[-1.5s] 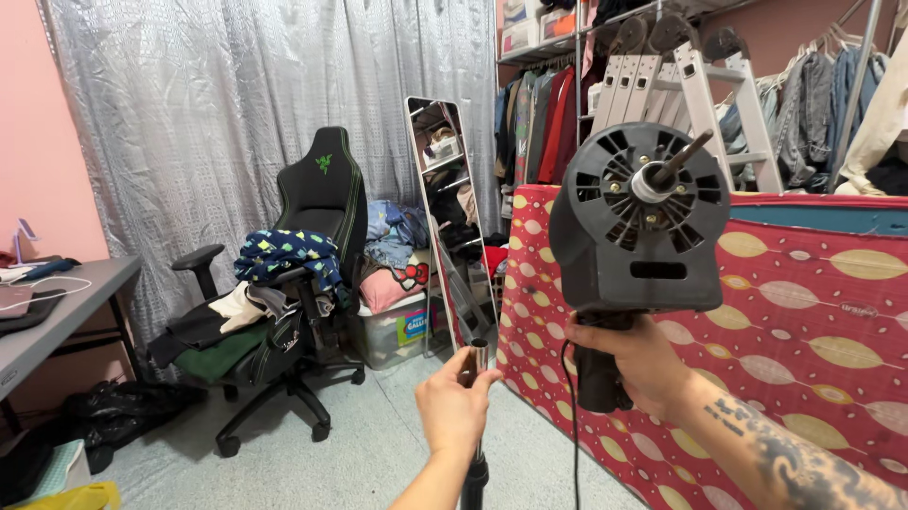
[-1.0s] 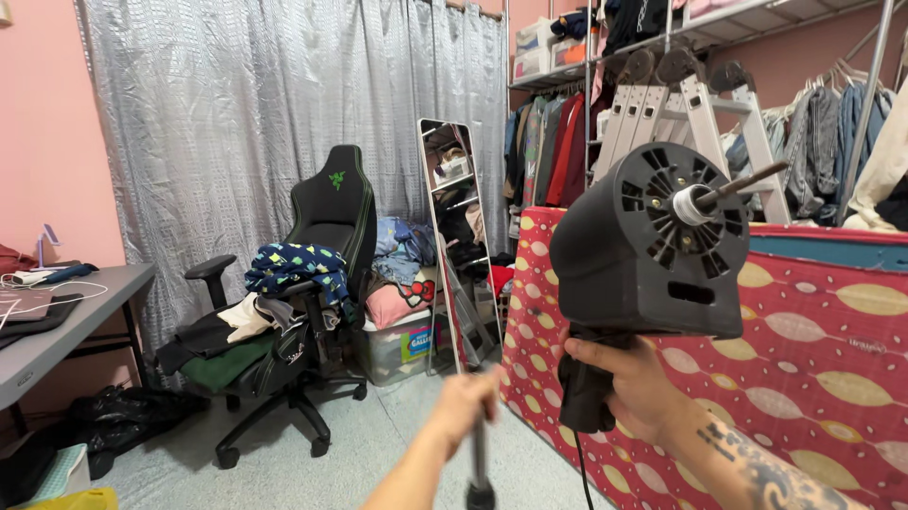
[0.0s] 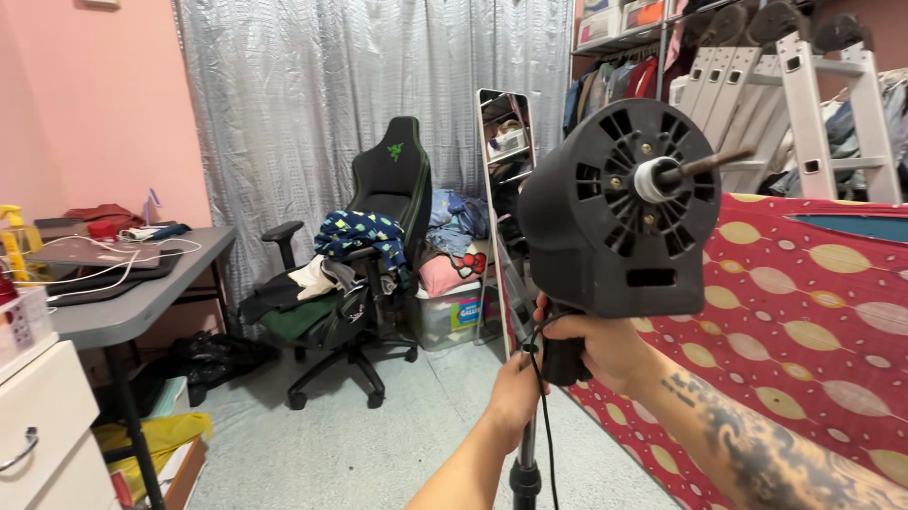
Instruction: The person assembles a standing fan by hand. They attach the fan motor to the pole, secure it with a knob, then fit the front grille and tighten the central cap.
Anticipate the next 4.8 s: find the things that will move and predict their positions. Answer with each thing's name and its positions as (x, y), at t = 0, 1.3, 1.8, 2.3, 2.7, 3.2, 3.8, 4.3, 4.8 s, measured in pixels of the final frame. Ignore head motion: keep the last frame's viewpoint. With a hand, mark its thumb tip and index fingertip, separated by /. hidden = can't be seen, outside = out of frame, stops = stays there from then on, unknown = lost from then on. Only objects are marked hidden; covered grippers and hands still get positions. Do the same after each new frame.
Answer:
black fan motor head: (624, 220) (605, 211) (610, 204) (585, 216) (561, 252) (557, 268) stops
left hand: (544, 349)/(549, 369) (543, 365)/(546, 370) (544, 362)/(548, 370) (527, 351)/(540, 378) (520, 356)/(540, 370) (527, 365)/(542, 368) stops
right hand: (550, 332)/(543, 307) (528, 300)/(526, 279) (536, 301)/(534, 275) (523, 312)/(518, 292) (513, 339)/(511, 326) (510, 342)/(507, 334) (554, 370)/(548, 364) (555, 358)/(545, 372) (552, 385)/(544, 368)

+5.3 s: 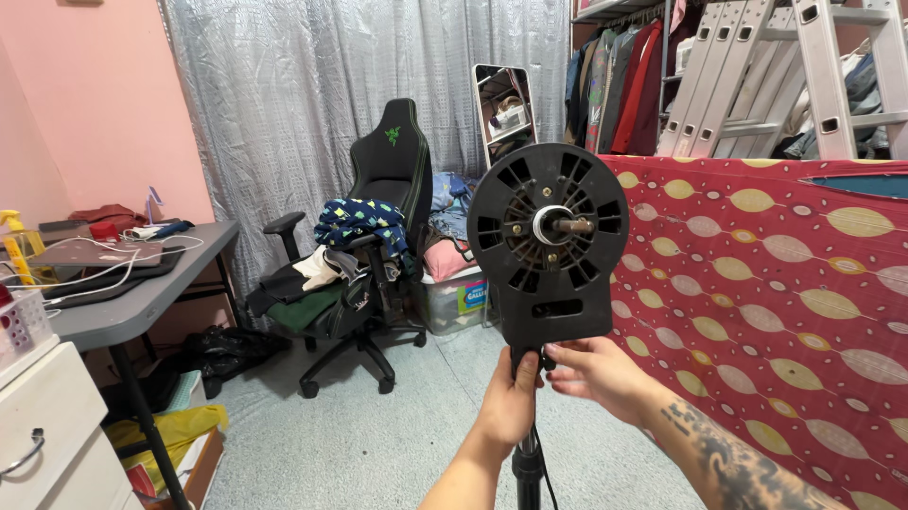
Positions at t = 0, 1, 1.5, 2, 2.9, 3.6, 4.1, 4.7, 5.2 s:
black fan motor head: (548, 248) (558, 227) (560, 219) (561, 221) (566, 230) (562, 231) (555, 236) (561, 231) (552, 235)
left hand: (533, 353)/(540, 357) (539, 351)/(537, 350) (540, 348)/(537, 347) (534, 354)/(536, 344) (537, 356)/(537, 344) (539, 354)/(540, 347) (540, 349)/(531, 340) stops
right hand: (554, 349)/(544, 352) (565, 348)/(553, 337) (579, 336)/(562, 329) (566, 349)/(556, 345) (562, 346)/(552, 346) (559, 338)/(553, 353) (560, 343)/(551, 356) (559, 337)/(553, 360) (561, 333)/(558, 372)

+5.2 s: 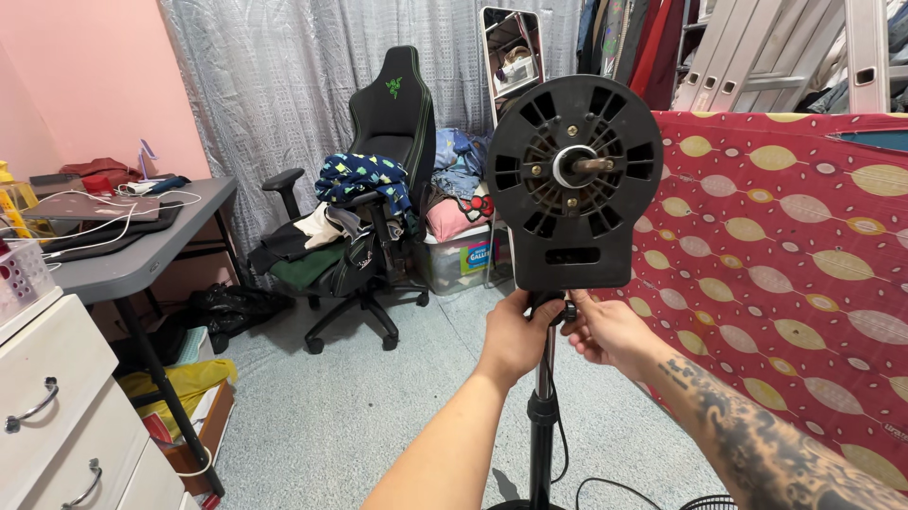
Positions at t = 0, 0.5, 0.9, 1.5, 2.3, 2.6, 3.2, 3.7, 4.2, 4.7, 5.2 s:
right hand: (575, 290)/(570, 329) (580, 301)/(570, 312) (582, 299)/(569, 302) (584, 295)/(574, 320) (582, 293)/(570, 307) (576, 322)/(574, 296) (577, 298)/(568, 302) (570, 303)/(562, 310) (571, 310)/(567, 298) (571, 296)/(566, 319) (576, 304)/(565, 296)

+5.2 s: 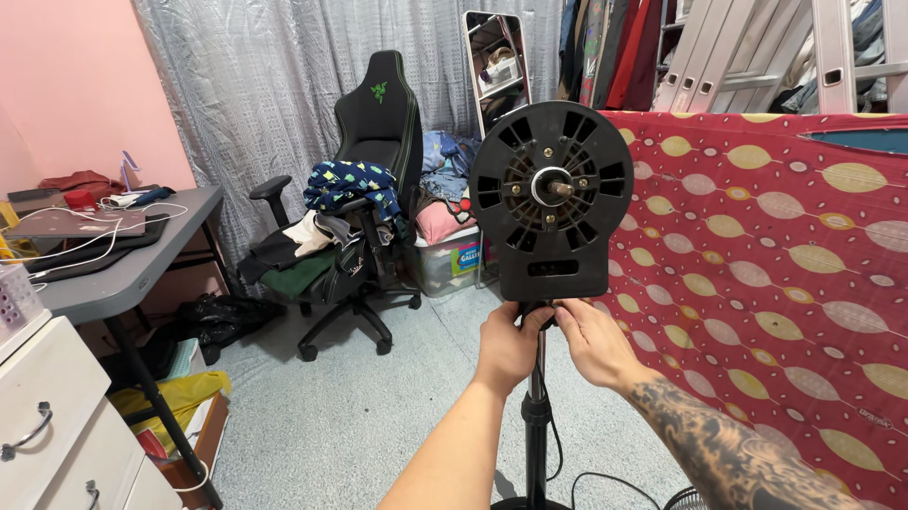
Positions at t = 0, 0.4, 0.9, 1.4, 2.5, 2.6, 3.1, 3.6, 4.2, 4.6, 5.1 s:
left hand: (547, 309)/(541, 304) (547, 309)/(541, 303) (549, 307)/(542, 305) (547, 307)/(543, 301) (537, 343)/(550, 333) (542, 348)/(552, 338) (545, 339)/(546, 336) (545, 337)/(544, 336) (542, 310)/(538, 293) (547, 321)/(539, 308) (548, 320)/(540, 307)
right hand: (561, 311)/(551, 302) (560, 303)/(560, 313) (560, 307)/(554, 306) (561, 303)/(555, 300) (534, 306)/(530, 300) (534, 305)/(529, 299) (531, 312)/(529, 305) (532, 310)/(529, 300) (558, 302)/(553, 314) (557, 297)/(558, 324) (559, 294)/(557, 319)

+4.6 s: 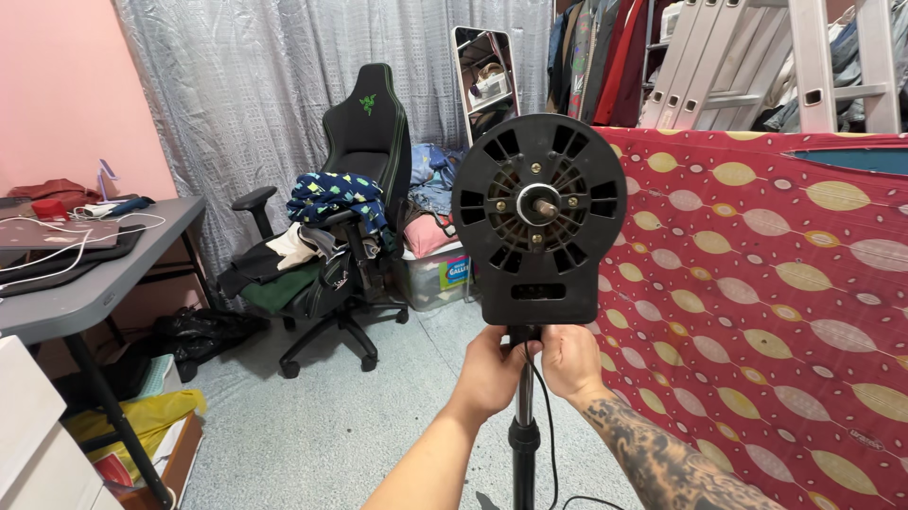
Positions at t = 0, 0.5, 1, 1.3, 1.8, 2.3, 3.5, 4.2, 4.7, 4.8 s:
black fan motor head: (539, 221) (541, 222) (534, 224) (562, 192) stops
small black locking knob: (542, 340) (536, 341) (554, 349) (583, 371) (583, 371) (583, 371) hidden hidden hidden hidden
left hand: (536, 344)/(528, 330) (537, 343)/(528, 329) (520, 345)/(513, 323) (515, 345)/(505, 324) (568, 344)/(565, 335) (605, 343)/(602, 324) (776, 390)/(809, 389) (784, 483)/(795, 494) (803, 491)/(805, 499) (798, 485)/(799, 492)
right hand: (547, 318)/(547, 345) (549, 314)/(546, 340) (569, 324)/(542, 324) (615, 326)/(585, 327) (734, 313)/(668, 309) (776, 311)/(696, 302) outside outside outside outside

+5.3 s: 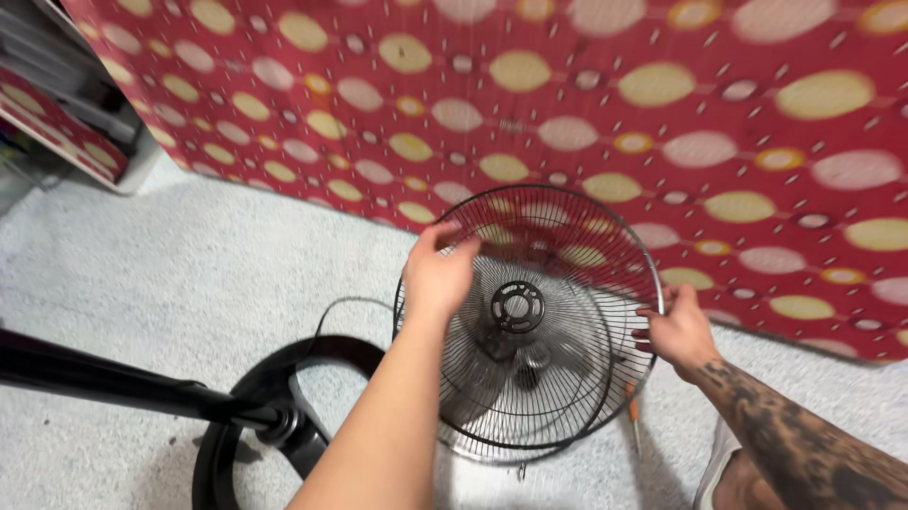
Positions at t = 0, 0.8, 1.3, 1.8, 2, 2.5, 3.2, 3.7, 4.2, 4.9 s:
left hand: (475, 240)/(453, 226) (419, 111)/(467, 96) unknown

